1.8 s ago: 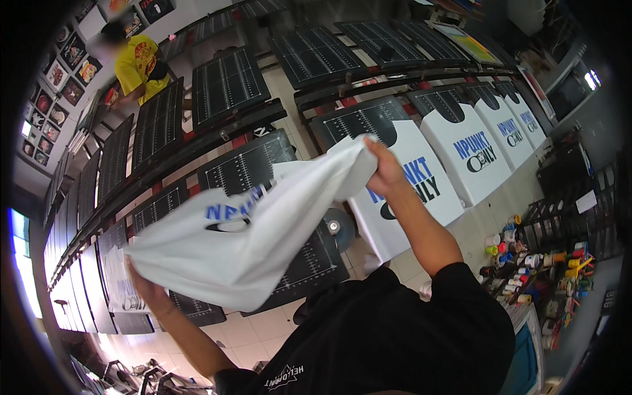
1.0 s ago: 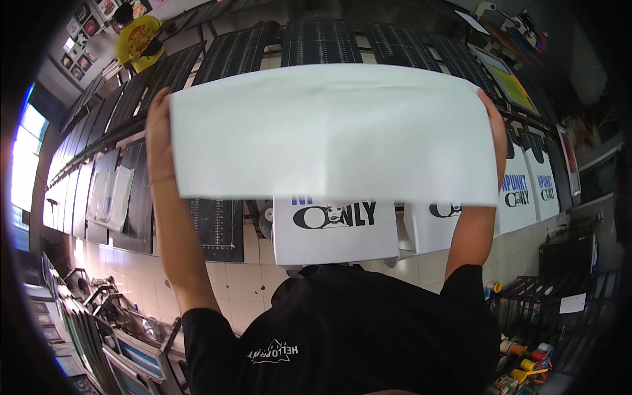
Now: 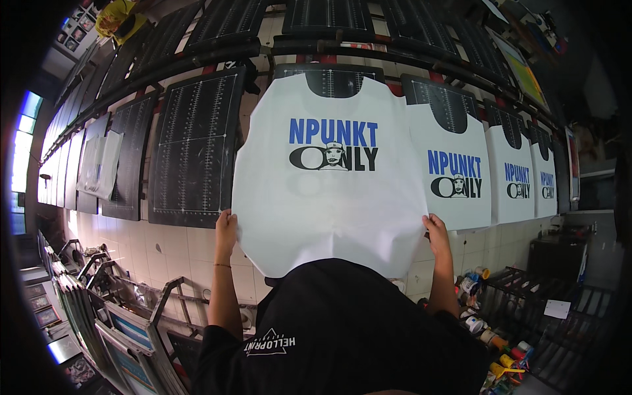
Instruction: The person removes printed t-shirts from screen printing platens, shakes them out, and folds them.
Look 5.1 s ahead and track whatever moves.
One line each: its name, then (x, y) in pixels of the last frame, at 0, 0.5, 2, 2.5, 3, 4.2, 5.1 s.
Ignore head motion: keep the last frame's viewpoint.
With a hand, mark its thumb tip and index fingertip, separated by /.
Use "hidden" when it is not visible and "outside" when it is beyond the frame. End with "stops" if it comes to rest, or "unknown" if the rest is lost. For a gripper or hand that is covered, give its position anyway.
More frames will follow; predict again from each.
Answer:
white printed t-shirt stack: (332, 178) (331, 193) (333, 179) (334, 144) (447, 69) (465, 193) (460, 189)
left hand: (234, 216)/(235, 212) (235, 242)/(237, 241) (249, 240)/(256, 242) (191, 133)/(202, 128) (157, 13)/outside (394, 235)/(394, 231) (420, 219)/(411, 209)
right hand: (425, 217)/(422, 220) (423, 240)/(420, 244) (404, 244)/(401, 241) (468, 151)/(460, 145) (583, 142)/(576, 129) (514, 219)/(509, 218) (499, 218)/(498, 210)

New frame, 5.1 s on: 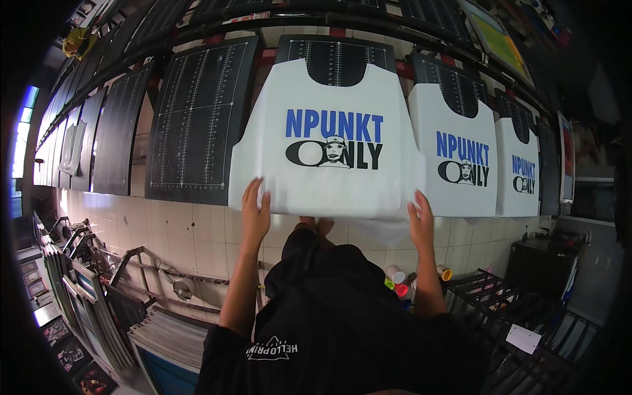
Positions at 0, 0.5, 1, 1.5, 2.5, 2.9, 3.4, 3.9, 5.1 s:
white printed t-shirt stack: (333, 158) (334, 160) (331, 167) (377, 66) (572, 137) (503, 183) (465, 184) (458, 164) (524, 141)
left hand: (262, 193)/(255, 180) (250, 200)/(268, 203) (233, 222)/(241, 218) (130, 56)/(149, 47) outside (420, 189)/(418, 189) (383, 228)/(384, 230) (407, 184)/(400, 178) (457, 83)/(448, 78)
right hand: (412, 205)/(418, 194) (399, 198)/(384, 199) (412, 229)/(408, 225) (529, 93)/(518, 76) (610, 161)/(601, 154) (542, 205)/(535, 203) (509, 222)/(504, 221) (497, 194)/(492, 188) (567, 150)/(561, 142)

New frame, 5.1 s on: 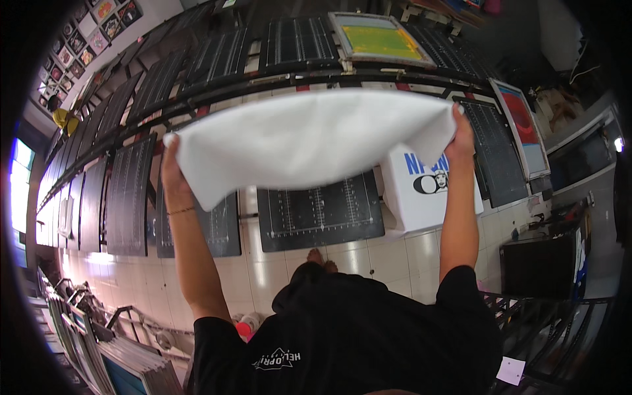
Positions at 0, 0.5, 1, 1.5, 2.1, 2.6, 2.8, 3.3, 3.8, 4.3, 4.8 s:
white printed t-shirt stack: (311, 138) (389, 74) (489, 112) (476, 188) (441, 203) (430, 184) (426, 187) (437, 191) (486, 93) (398, 120) (381, 159)
left hand: (178, 140)/(189, 135) (149, 22)/(176, 10) (394, 18)/(397, 25) (402, 220)/(403, 216) (385, 265)/(384, 264) (384, 209)/(389, 207) (383, 225)/(392, 228) (393, 244)/(392, 245) (396, 64)/(400, 64) (208, 44)/(234, 44) (218, 138)/(225, 126)
right hand: (455, 107)/(441, 104) (575, 95)/(565, 87) (565, 99)/(558, 98) (533, 196)/(527, 198) (501, 225)/(497, 226) (477, 188)/(467, 193) (472, 200)/(461, 206) (490, 215)/(482, 219) (565, 120)/(554, 112) (553, 105)/(535, 99) (531, 142)/(513, 146)

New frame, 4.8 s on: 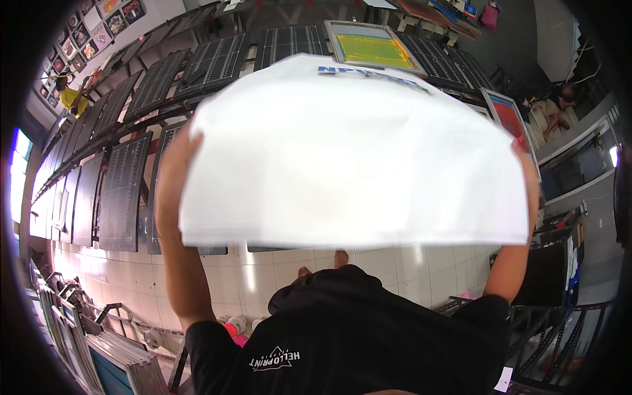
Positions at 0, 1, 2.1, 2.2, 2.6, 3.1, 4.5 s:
white printed t-shirt stack: (355, 158) (351, 190) (349, 188) stops
left hand: (205, 135)/(213, 125) (276, 211)/(266, 210) (270, 211)/(266, 215) (273, 203)/(273, 207) (275, 203)/(275, 202) (275, 202)/(276, 200) (326, 270)/(329, 267)
right hand: (514, 144)/(496, 148) (429, 234)/(432, 234) (414, 220)/(415, 212) (363, 211)/(363, 188) (306, 196)/(304, 169) (304, 200)/(300, 174) (358, 225)/(349, 202)

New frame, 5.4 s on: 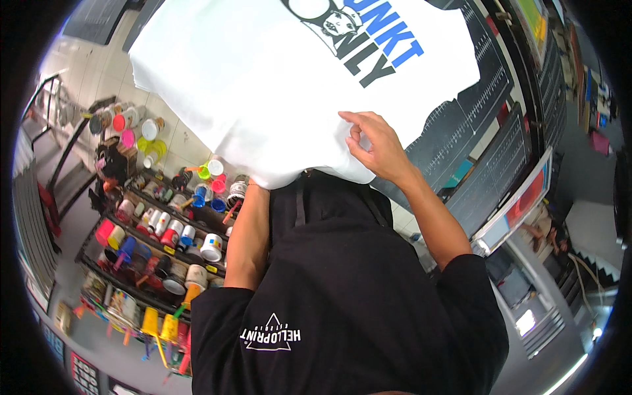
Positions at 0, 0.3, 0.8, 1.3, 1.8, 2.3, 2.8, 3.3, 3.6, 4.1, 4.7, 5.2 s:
white printed t-shirt stack: hidden hidden (304, 91) (304, 92) (304, 86) (303, 75) (302, 74) (303, 79) (302, 79) (306, 79) (303, 71) (316, 36)
right hand: (353, 140)/(343, 115) (342, 138)/(335, 96) (336, 132)/(331, 91) (342, 132)/(326, 84) (334, 131)/(320, 91) (324, 121)/(310, 79) (307, 105)/(294, 72) (342, 136)/(328, 89) (335, 132)/(316, 84) (309, 105)/(294, 66) (277, 80)/(262, 41) (409, 148)/(423, 140)

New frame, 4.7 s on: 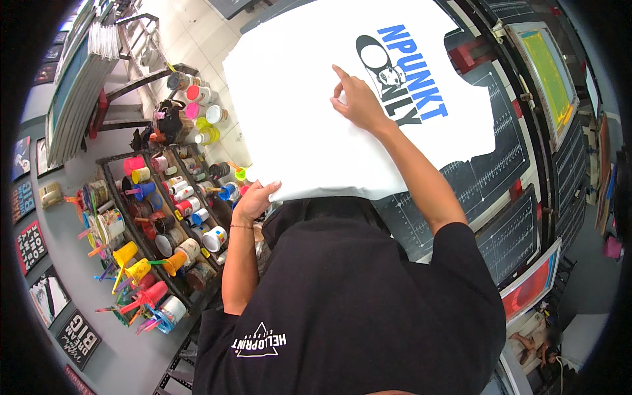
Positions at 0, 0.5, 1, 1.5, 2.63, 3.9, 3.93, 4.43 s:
white printed t-shirt stack: (355, 101) (373, 84) (379, 80) (374, 70) (374, 67) (379, 82) (378, 83) (381, 78)
left hand: (277, 183)/(283, 175) (285, 27)/(282, 20) (317, 17)/(315, 13) (318, 10)/(318, 17) (318, 7)/(319, 16) (324, 5)/(325, 12) stops
right hand: (336, 100)/(336, 70) (420, 194)/(434, 193) (403, 188)/(406, 193) (322, 50)/(356, 39) (312, 38)/(347, 23) (407, 194)/(413, 212) (407, 192)/(411, 210) (408, 185)/(411, 183)

